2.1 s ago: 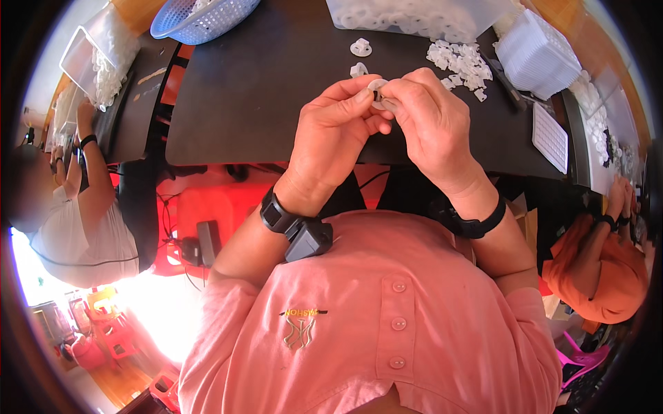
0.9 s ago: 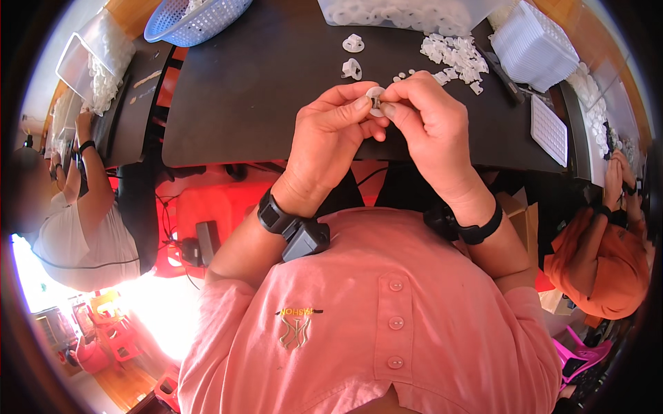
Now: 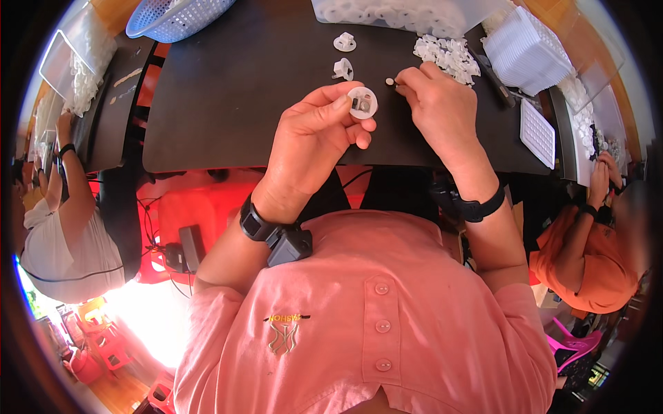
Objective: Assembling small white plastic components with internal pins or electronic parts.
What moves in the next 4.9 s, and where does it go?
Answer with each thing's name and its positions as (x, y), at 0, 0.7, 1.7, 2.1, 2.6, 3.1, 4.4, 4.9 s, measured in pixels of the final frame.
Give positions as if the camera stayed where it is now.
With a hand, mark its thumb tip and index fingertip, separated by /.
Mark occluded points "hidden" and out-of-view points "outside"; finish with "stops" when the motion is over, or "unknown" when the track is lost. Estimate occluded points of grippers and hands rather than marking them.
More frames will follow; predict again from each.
small silver button battery: hidden hidden (370, 107) (367, 106) (364, 102) (359, 97) stops
right hand: (406, 88)/(408, 89) (411, 158)/(420, 141) (380, 109)/(382, 110) (372, 108)/(374, 106) (368, 102)/(374, 104) (362, 93)/(369, 98) (370, 96)/(371, 98) (374, 95)/(371, 96)

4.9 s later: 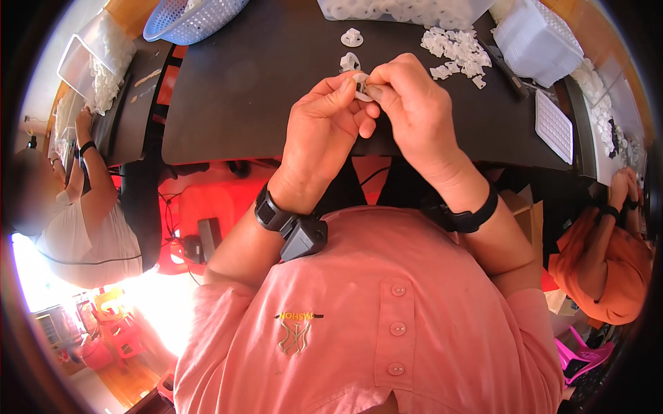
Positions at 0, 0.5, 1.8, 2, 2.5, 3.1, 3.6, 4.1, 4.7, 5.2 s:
round white plastic housing: (363, 87) (361, 86) (377, 93) (376, 94) (375, 89) (380, 95) (380, 96) (383, 97) (380, 89) (377, 86)
small silver button battery: (366, 88) (364, 87) (381, 94) (380, 96) (378, 89) (384, 95) (384, 100) (388, 102) (402, 100) (412, 99)
left hand: (343, 79)/(360, 78) (343, 77)/(359, 78) (361, 84)/(377, 82) (360, 83)/(378, 82) (356, 78)/(373, 79) (361, 85)/(378, 84) (360, 85)/(379, 84) (366, 83)/(383, 83) (393, 96)/(384, 83) (378, 88)/(376, 75)
right hand: (380, 87)/(376, 87) (376, 80)/(378, 84) (391, 91)/(394, 91) (395, 91)/(395, 91) (383, 84)/(388, 93) (389, 94)/(393, 98) (389, 102)/(397, 98) (396, 100)/(403, 98) (415, 98)/(422, 90) (414, 103)/(423, 93)

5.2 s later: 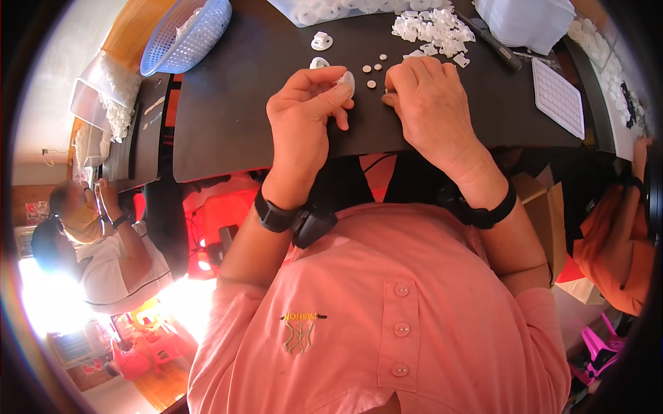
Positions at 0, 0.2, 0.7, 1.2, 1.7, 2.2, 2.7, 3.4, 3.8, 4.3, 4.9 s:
round white plastic housing: (346, 85) (350, 87) (351, 99) (347, 95) (349, 93) (352, 100) (341, 98) (350, 98) (348, 100) (344, 97) (342, 96)
small silver button battery: (386, 91) (386, 88) (353, 102) (350, 96) (352, 93) (354, 100) (343, 99) hidden hidden hidden hidden
small silver button battery: (371, 84) (371, 84) (371, 84) (371, 84) (371, 84) (371, 84) (371, 84) (354, 86) (352, 98) (348, 97) (353, 101)
left hand: (347, 88)/(344, 74) (334, 85)/(345, 75) (335, 94)/(354, 85) (327, 90)/(348, 79) (323, 93)/(347, 78) (331, 95)/(351, 86) (316, 94)/(338, 83) (330, 92)/(351, 81) (332, 92)/(353, 84) (329, 89)/(351, 83) (327, 94)/(347, 79)
right hand: (391, 95)/(396, 83) (386, 96)/(393, 85) (358, 100)/(365, 97) (347, 167)/(337, 159) (395, 180)/(380, 181) (356, 87)/(362, 85) (385, 77)/(383, 71) (366, 85)/(368, 83) (357, 100)/(366, 103) (353, 100)/(358, 100) (340, 88)/(353, 81)

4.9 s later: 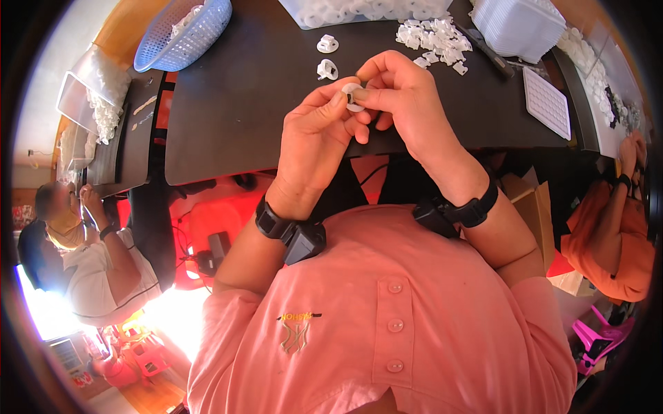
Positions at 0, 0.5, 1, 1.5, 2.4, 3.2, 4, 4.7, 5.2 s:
round white plastic housing: (353, 97) (367, 103) (367, 101) (371, 103) (374, 106) (376, 107) (370, 106) (366, 106) (372, 110)
left hand: (339, 95)/(358, 82) (360, 109)/(366, 87) (368, 112)/(371, 79) (376, 112)/(378, 86) (381, 118)/(381, 92) (385, 121)/(383, 90) (360, 113)/(371, 86) (351, 109)/(365, 86) (362, 115)/(368, 92)
right hand: (353, 90)/(363, 83) (371, 96)/(378, 92) (380, 105)/(385, 102) (382, 104)/(385, 99) (385, 111)/(387, 110) (388, 112)/(392, 111) (389, 110)/(384, 100) (375, 134)/(376, 106) (384, 127)/(383, 111)

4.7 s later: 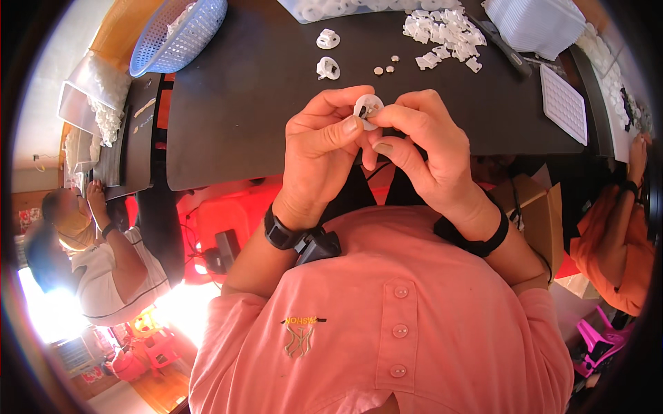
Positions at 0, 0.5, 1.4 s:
round white plastic housing: (368, 112) (374, 116) (381, 121)
left hand: (351, 116)/(367, 89) (363, 123)/(371, 95) (391, 138)/(393, 98)
right hand: (379, 141)/(379, 112) (388, 134)/(387, 118) (401, 125)/(402, 123)

